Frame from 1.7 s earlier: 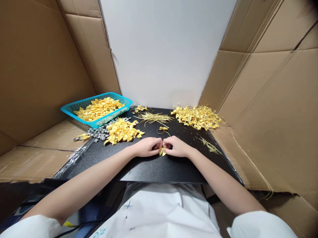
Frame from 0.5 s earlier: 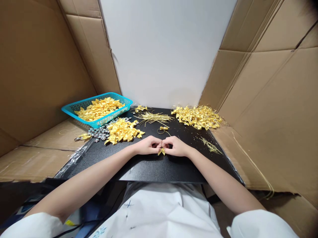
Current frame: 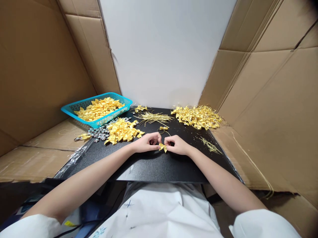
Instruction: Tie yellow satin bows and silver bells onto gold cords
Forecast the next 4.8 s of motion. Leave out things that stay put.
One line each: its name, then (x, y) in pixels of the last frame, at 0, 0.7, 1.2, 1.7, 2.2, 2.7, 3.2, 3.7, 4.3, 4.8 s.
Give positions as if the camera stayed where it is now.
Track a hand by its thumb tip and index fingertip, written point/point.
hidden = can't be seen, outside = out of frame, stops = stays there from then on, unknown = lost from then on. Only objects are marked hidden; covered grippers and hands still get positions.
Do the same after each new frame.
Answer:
yellow satin bow: (163, 147) (162, 145) (122, 111) hidden hidden hidden hidden hidden hidden hidden
left hand: (162, 148)/(159, 145) (162, 144)/(160, 143) (120, 117)/(121, 115) (139, 136)/(141, 129) (138, 134)/(138, 135) (121, 122)/(117, 119) (137, 131)/(137, 133) (147, 128)/(145, 119) (138, 116)/(140, 117) (139, 115)/(140, 116)
right hand: (165, 148)/(169, 149) (164, 144)/(165, 142) (168, 138)/(168, 137) (168, 139)/(168, 139) (168, 140)/(168, 140) stops

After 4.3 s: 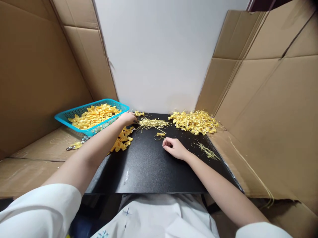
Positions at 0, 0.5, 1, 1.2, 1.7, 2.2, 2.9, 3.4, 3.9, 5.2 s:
left hand: (135, 122)/(137, 123) (136, 121)/(137, 122) (144, 119)/(144, 120) (145, 119)/(147, 118) (137, 123)/(138, 125) (134, 117)/(136, 117) (145, 115)/(145, 114) (132, 125)/(134, 125) (131, 121)/(128, 121) (152, 127)/(153, 121)

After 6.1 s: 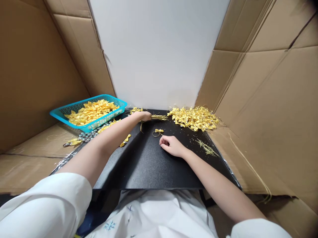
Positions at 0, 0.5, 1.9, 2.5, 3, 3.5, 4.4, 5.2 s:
bundle of gold cords: (152, 118) (152, 118) (147, 109) (158, 122) (153, 125) (146, 122) (144, 121) (142, 116)
left hand: (151, 121)/(150, 119) (150, 123)/(150, 121) (153, 108)/(151, 111) (162, 131)/(156, 132) (161, 123)/(152, 128) (154, 115)/(146, 124) (152, 111)/(146, 122) (149, 106)/(145, 118)
right hand: (163, 146)/(162, 147) (163, 146)/(162, 147) (161, 141)/(161, 139) (149, 113)/(148, 121) (148, 108)/(152, 118) (141, 118)/(144, 115) (154, 138)/(152, 135) (155, 140)/(157, 149)

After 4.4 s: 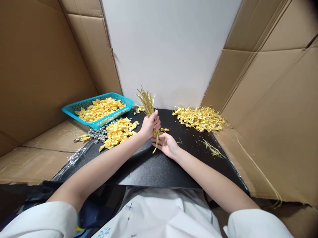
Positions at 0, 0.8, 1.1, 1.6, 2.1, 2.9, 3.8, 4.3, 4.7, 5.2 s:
bundle of gold cords: (152, 119) (150, 114) (150, 120) (159, 130) (156, 128) (144, 123) (159, 128) (162, 129) stops
left hand: (160, 110)/(153, 121) (156, 105)/(152, 116) (154, 110)/(150, 119) (159, 117)/(164, 125) (163, 119)/(158, 127) (144, 110)/(143, 121) (167, 121)/(162, 129) (171, 127)/(166, 133) (172, 133)/(160, 135) (172, 132)/(162, 135)
right hand: (160, 137)/(158, 134) (161, 139)/(163, 148) (186, 139)/(188, 147) (162, 128)/(160, 134) (161, 133)/(163, 139) (155, 138)/(158, 137) (161, 132)/(160, 133) (157, 130)/(158, 127) (156, 114)/(160, 117) (159, 106)/(162, 112)

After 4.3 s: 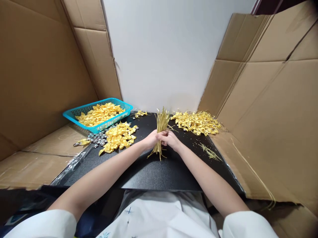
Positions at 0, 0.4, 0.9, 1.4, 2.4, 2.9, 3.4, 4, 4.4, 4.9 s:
bundle of gold cords: (161, 133) (162, 133) (162, 133) (162, 138) (151, 121) (150, 121) (154, 125) (154, 119) (169, 135) (170, 138)
left hand: (169, 131)/(164, 136) (170, 137)/(159, 139) (170, 136)/(161, 138) (170, 137)/(161, 139) (158, 110)/(153, 122) (157, 112)/(154, 124) (163, 121)/(161, 131) (163, 123)/(156, 129) (165, 142)/(163, 144) (171, 146)/(163, 147)
right hand: (156, 134)/(157, 131) (155, 119)/(159, 121) (158, 111)/(161, 117) (164, 109)/(163, 114) (170, 132)/(159, 134) (166, 136)/(160, 136) unknown

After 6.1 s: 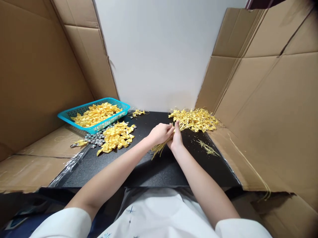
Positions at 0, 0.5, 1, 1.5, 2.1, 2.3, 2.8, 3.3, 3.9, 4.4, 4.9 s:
bundle of gold cords: (170, 138) (170, 137) (170, 137) (174, 136) (177, 134) (178, 135) (178, 135) (178, 136) (177, 135) (179, 135) (169, 139)
left hand: (175, 131)/(171, 136) (165, 134)/(160, 139) (166, 137)/(163, 140) (161, 142)/(158, 143) (171, 151)/(171, 146) (171, 151)/(165, 151) (167, 146)/(154, 148) (160, 138)/(154, 149) (158, 143)/(148, 149) (135, 109)/(127, 115) (173, 130)/(170, 137)
right hand: (175, 120)/(171, 126) (178, 123)/(177, 132) (178, 120)/(176, 131) (181, 121)/(180, 130) (185, 119)/(182, 130) (185, 119)/(182, 129) (186, 118)/(184, 129) (186, 121)/(184, 130) (187, 121)/(185, 130) (188, 121)/(185, 130) (182, 122)/(171, 127)

